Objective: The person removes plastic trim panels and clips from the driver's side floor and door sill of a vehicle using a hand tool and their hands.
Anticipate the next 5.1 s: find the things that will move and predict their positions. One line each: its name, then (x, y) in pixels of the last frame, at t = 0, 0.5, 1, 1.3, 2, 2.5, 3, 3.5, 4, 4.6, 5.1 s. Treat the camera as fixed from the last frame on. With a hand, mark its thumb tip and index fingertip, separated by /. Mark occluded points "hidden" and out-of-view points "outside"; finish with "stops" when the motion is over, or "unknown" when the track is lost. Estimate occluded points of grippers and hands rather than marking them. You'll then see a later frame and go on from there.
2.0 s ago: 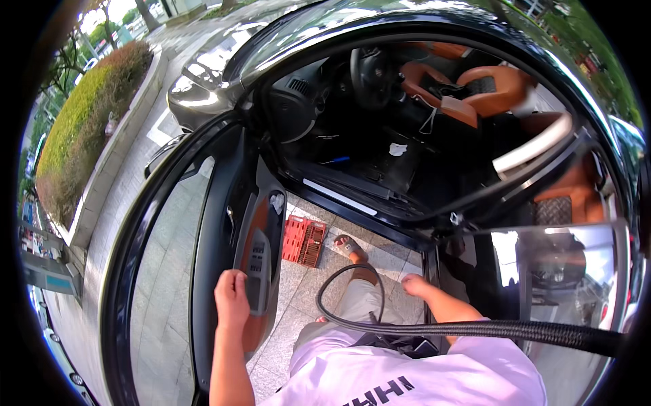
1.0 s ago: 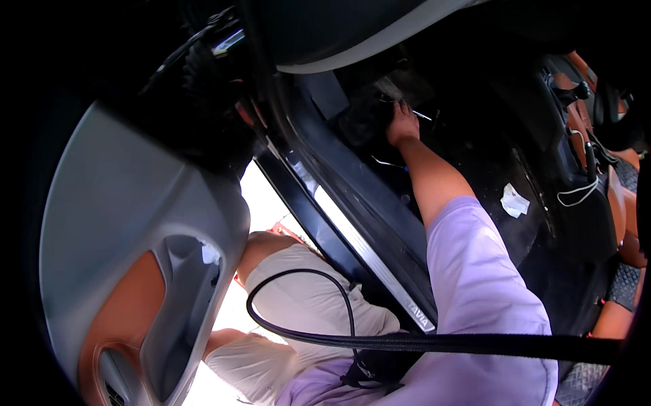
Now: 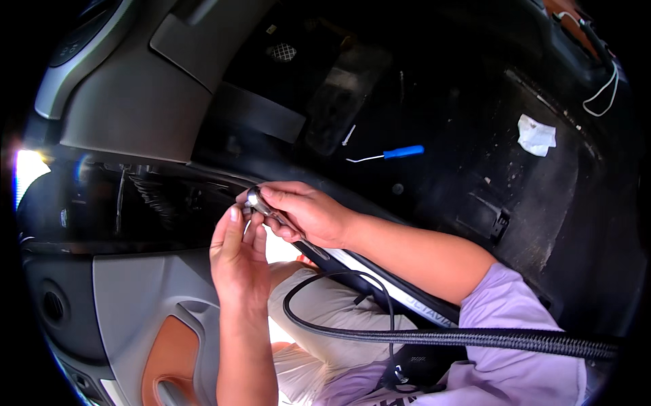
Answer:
chrome ratchet wrench: (280, 217) (289, 216) (320, 213) (396, 87) (322, 299) (282, 357) (260, 358) (342, 269) (330, 266) (348, 282) (297, 300)
short chrome bit socket: (246, 206) (254, 207) (240, 270) hidden hidden hidden hidden hidden hidden hidden hidden
long dark screwdriver bit: (401, 85) (401, 85) (401, 85) (398, 80) (302, 319) (291, 368) (283, 360) hidden hidden hidden hidden
left hand: (231, 212)/(240, 204) (242, 214)/(249, 209) (227, 264)/(238, 264) (278, 350)/(283, 349) (331, 320)/(305, 298) (317, 367)/(309, 369) (311, 355)/(313, 351) (349, 297)/(349, 306) (356, 303)/(351, 309) (284, 350)/(293, 350) (259, 256)/(281, 249)
right hand: (267, 187)/(243, 198) (277, 187)/(256, 198) (306, 163)/(307, 171) (392, 93)/(402, 88) (344, 300)/(348, 298) (311, 366)/(318, 356) (298, 354)/(295, 344) (344, 218)/(355, 226) (338, 220)/(350, 230) (345, 246)/(340, 239) (313, 243)/(302, 239)

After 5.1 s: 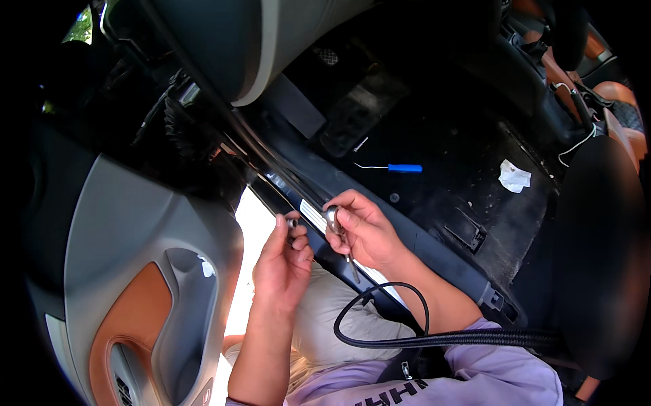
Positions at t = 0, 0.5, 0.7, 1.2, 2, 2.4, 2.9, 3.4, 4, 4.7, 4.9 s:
chrome ratchet wrench: (343, 242) (338, 246) (337, 255) (339, 257) (338, 267) (344, 267) (350, 263) (345, 248) (294, 137) (260, 102) (259, 102)
short chrome socket: (292, 223) (313, 229) (308, 242) (318, 232) (314, 242) (317, 242) (325, 235) (294, 169) (269, 111) (255, 110) (254, 109)
long dark screwdriver bit: hidden hidden hidden (300, 247) (304, 247) (309, 245) (316, 239) hidden hidden hidden (252, 112)
left hand: (277, 217)/(298, 216) (305, 231)/(316, 237) (311, 246)/(311, 240) (296, 248)/(301, 234) (297, 253)/(298, 244) (306, 249)/(304, 241) (314, 244)/(314, 243) (283, 231)/(289, 215) (188, 226)/(192, 210) (186, 248)/(193, 244) (188, 248)/(194, 246)
right hand: (340, 209)/(329, 205) (335, 217)/(320, 219) (327, 223)/(315, 232) (326, 230)/(318, 229) (311, 246)/(313, 246) (318, 240)/(320, 240) (325, 235)/(325, 234) (326, 210)/(328, 213) (271, 108)/(268, 114) (262, 107)/(255, 109) (260, 106)/(253, 107)

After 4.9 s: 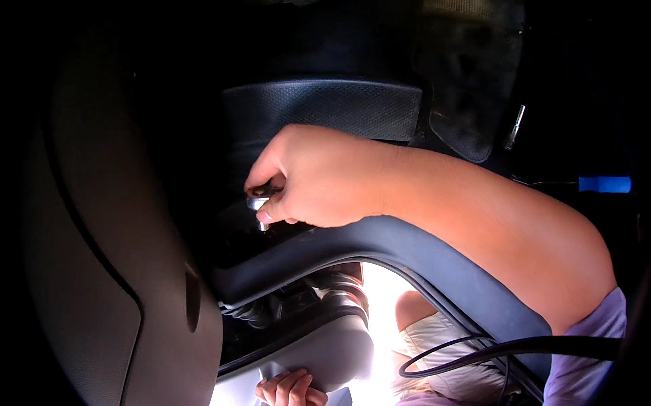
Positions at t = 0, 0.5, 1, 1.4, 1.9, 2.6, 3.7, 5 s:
chrome ratchet wrench: (262, 198) (262, 196) (263, 198) (267, 190) (327, 189) (367, 182) (427, 260) (342, 384)
short chrome socket: (263, 224) (266, 220) (267, 221) (269, 218) hidden hidden hidden (286, 186)
long dark screwdriver bit: (264, 234) (271, 232) (270, 233) (270, 229) hidden hidden hidden (287, 197)
left hand: (301, 385)/(308, 376) (300, 386)/(307, 377) (298, 387)/(307, 377) (298, 386)/(306, 377) (303, 383)/(306, 377) (310, 373)/(308, 369) (316, 363)/(302, 361) (361, 366)/(355, 362)
right hand: (267, 219)/(265, 207) (268, 221)/(263, 200) (270, 217)/(261, 196) (266, 213)/(276, 201) (260, 217)/(276, 201) (268, 179)/(279, 178) (334, 197)/(344, 205) (264, 178)/(303, 183)

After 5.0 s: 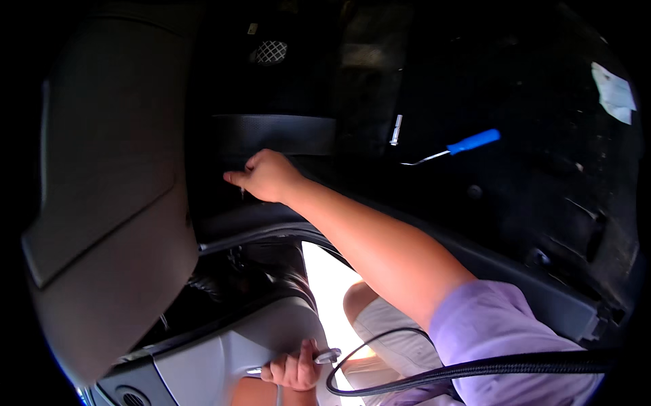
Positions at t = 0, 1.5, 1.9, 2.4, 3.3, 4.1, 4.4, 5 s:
left hand: (310, 344)/(303, 340) (313, 356)/(306, 354) (314, 357)/(307, 356) (313, 355)/(306, 355) (311, 353)/(304, 354) (310, 354)/(303, 354) (310, 354)/(303, 352) (306, 348)/(301, 348)
right hand: (229, 180)/(255, 188) (218, 182)/(241, 194) (221, 181)/(247, 199) (220, 184)/(239, 194) (227, 185)/(248, 194) (228, 188)/(248, 195) (228, 195)/(246, 195) (230, 188)/(231, 187)

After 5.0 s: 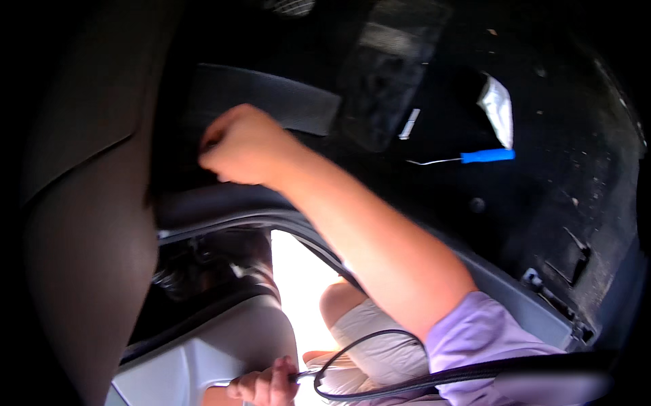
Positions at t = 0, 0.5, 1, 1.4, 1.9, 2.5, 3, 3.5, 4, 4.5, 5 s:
short chrome socket: hidden (210, 171) (209, 171) (205, 157) hidden hidden (210, 166) (209, 166) (207, 166) (205, 166) (212, 170)
left hand: (282, 357)/(277, 358) (283, 359)/(279, 361) (282, 357)/(280, 360) (284, 357)/(282, 361) (301, 366)/(265, 360) (300, 365)/(270, 363) (284, 359)/(280, 362) stops
right hand: (207, 158)/(207, 156) (199, 155)/(221, 169) (199, 155)/(225, 169) (190, 158)/(201, 165) (194, 160)/(196, 144) (189, 165)/(193, 163) (192, 152)/(212, 161) (191, 155)/(210, 162) (201, 152)/(212, 146) (188, 147)/(205, 162) (190, 156)/(211, 165)

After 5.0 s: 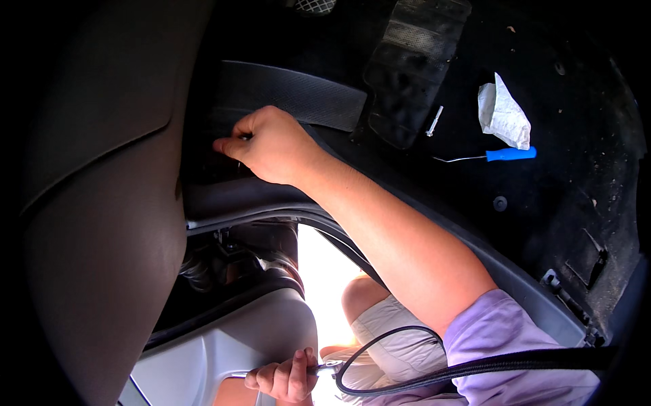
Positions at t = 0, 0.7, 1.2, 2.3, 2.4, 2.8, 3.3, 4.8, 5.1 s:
right hand: (218, 148)/(239, 157) (228, 132)/(239, 140) (230, 134)/(241, 147) (227, 134)/(238, 134) (221, 139)/(237, 140) (236, 130)/(245, 132) (239, 129)/(244, 131) (234, 138)/(254, 128) (229, 135)/(243, 132)

